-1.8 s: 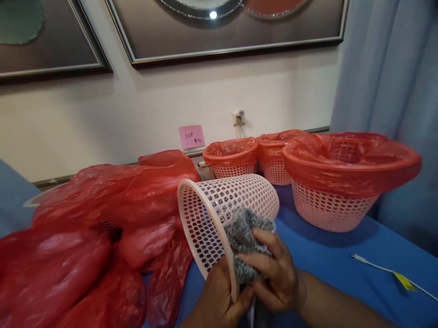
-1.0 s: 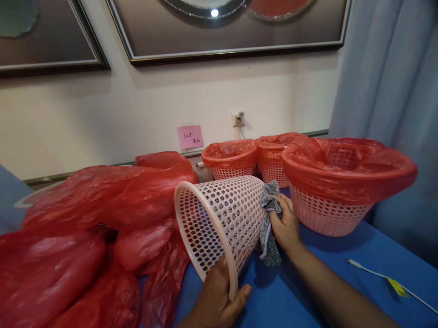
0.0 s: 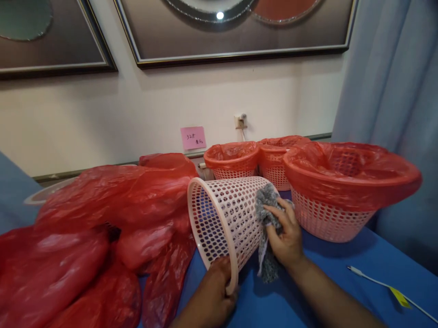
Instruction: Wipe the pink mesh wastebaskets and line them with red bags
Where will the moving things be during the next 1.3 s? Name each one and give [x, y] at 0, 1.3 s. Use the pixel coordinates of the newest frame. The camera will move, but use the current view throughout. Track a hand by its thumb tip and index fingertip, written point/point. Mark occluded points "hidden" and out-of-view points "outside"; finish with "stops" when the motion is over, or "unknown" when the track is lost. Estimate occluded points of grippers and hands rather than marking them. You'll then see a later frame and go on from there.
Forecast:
left hand: [239, 292]/[247, 252] [240, 269]/[243, 245]

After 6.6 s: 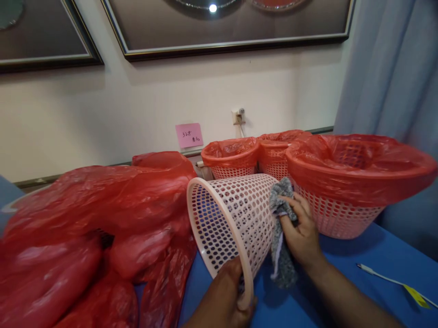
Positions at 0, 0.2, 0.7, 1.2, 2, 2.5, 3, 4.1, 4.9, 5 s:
pink mesh wastebasket: hidden [225, 224] [238, 222] [240, 216] [231, 222] [241, 225] hidden [232, 222] [232, 217] [232, 217]
gray cleaning cloth: [283, 228] [263, 239] [279, 234] [257, 256] [270, 240] [287, 232] [283, 228] [272, 221] [277, 221] [277, 221]
right hand: [282, 213]/[279, 200] [270, 235]/[260, 216] [282, 223]/[276, 205] [264, 285]/[247, 261] [271, 238]/[261, 218] [288, 215]/[286, 197] [282, 214]/[291, 194] [275, 223]/[270, 204] [279, 213]/[276, 196] [278, 213]/[276, 196]

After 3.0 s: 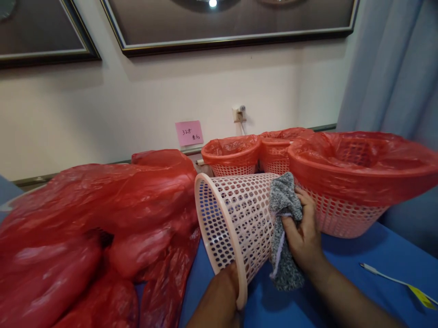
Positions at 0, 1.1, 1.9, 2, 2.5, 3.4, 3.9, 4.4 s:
pink mesh wastebasket: hidden [233, 221] [233, 216] [232, 216] [240, 211] [238, 216] [237, 215] [236, 213]
gray cleaning cloth: [285, 228] [274, 220] [278, 221] [278, 220] [257, 247] [276, 228] [256, 248] [272, 223]
right hand: [284, 213]/[293, 193] [277, 222]/[271, 203] [280, 212]/[278, 195] [280, 212]/[277, 195] [264, 270]/[241, 259] [280, 222]/[272, 204] [267, 258]/[249, 239] [276, 225]/[266, 205]

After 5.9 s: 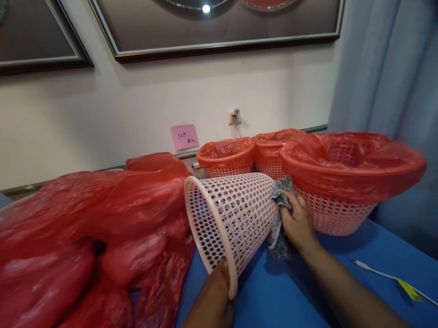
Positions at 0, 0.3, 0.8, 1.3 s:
pink mesh wastebasket: [231, 221] [231, 219] [230, 216] [243, 223]
gray cleaning cloth: [281, 215] [254, 248] [264, 233] [260, 243]
right hand: [283, 205]/[278, 190] [262, 272]/[240, 258] [270, 235]/[256, 217] [272, 244]/[260, 225]

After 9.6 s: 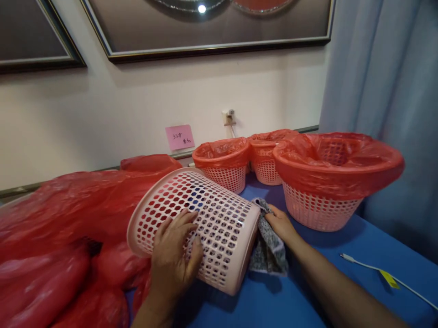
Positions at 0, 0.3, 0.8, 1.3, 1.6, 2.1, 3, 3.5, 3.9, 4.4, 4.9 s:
pink mesh wastebasket: [195, 228] [193, 229] [194, 230] [197, 226] [197, 223] [198, 219] [195, 213] stops
gray cleaning cloth: [268, 240] [265, 226] [260, 222] [268, 237] [263, 224] [260, 237] [259, 256] [255, 266] [255, 256] [261, 246] [265, 240]
left hand: [196, 239]/[200, 229] [195, 243]/[198, 232] [195, 243]/[198, 233] [196, 241]/[199, 235] [198, 241]/[199, 238] [201, 240]/[202, 236] [205, 240]/[203, 238] [207, 238]/[204, 236] [207, 239]/[204, 238] stops
right hand: [260, 213]/[254, 210] [264, 216]/[257, 206] [265, 229]/[253, 214] [265, 216]/[258, 207] [266, 221]/[261, 203] [260, 224]/[258, 206] [255, 228]/[249, 220] [252, 240]/[247, 226] [254, 233]/[249, 219] [260, 224]/[260, 216] [262, 246]/[251, 217]

